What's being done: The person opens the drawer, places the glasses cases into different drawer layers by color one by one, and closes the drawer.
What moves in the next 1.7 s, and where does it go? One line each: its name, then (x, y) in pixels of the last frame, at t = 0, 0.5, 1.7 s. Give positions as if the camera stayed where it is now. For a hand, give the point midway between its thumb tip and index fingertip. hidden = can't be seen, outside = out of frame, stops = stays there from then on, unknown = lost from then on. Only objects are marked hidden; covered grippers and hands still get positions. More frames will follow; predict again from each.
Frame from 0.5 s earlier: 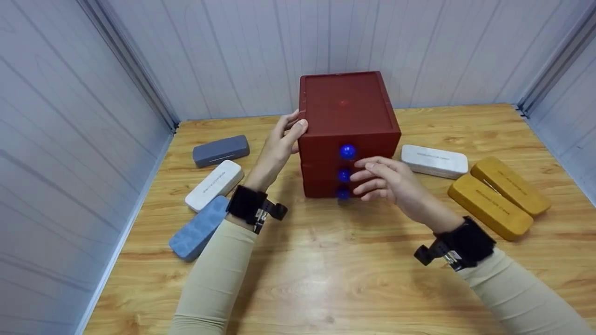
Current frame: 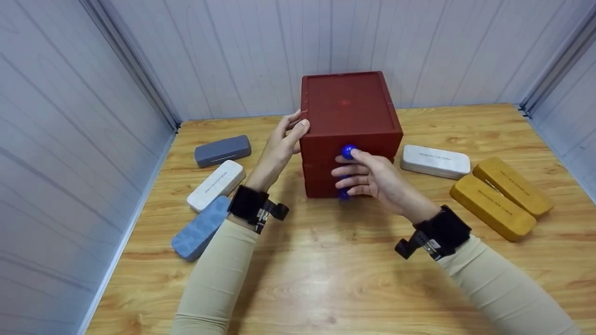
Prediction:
right hand: (340, 152) (340, 154) (343, 168)

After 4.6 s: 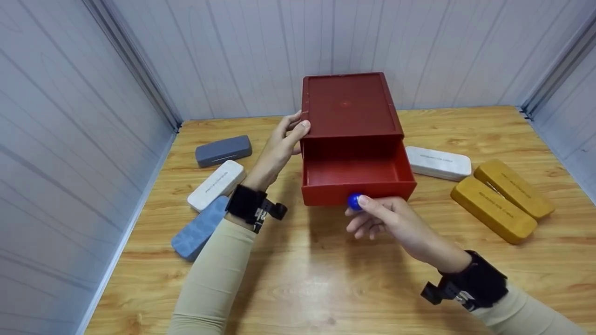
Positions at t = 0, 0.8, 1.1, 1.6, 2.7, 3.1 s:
right hand: (349, 206) (349, 212) (350, 214) (350, 215) (412, 229) (447, 202)

